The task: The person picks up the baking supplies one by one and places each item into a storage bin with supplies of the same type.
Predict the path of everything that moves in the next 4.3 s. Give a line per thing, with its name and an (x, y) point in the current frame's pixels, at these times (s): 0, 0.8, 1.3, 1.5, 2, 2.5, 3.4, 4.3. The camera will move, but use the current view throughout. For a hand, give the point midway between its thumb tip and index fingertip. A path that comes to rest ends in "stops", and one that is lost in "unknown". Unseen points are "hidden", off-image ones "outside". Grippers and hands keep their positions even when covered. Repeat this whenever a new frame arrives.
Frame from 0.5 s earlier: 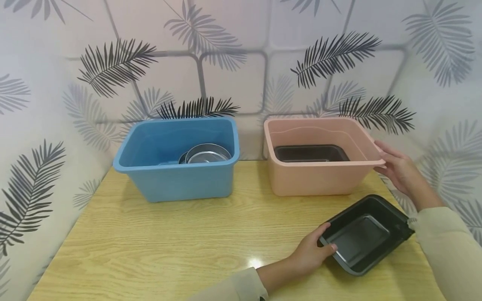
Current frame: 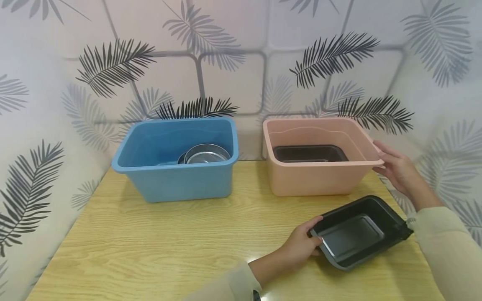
dark rectangular loaf pan: (359, 232) (341, 222) (329, 207) (329, 201) (331, 184) (324, 153) (315, 144) (308, 148)
left hand: (318, 221) (299, 208) (286, 193) (284, 186) (285, 167) (283, 141) (286, 131) (291, 134)

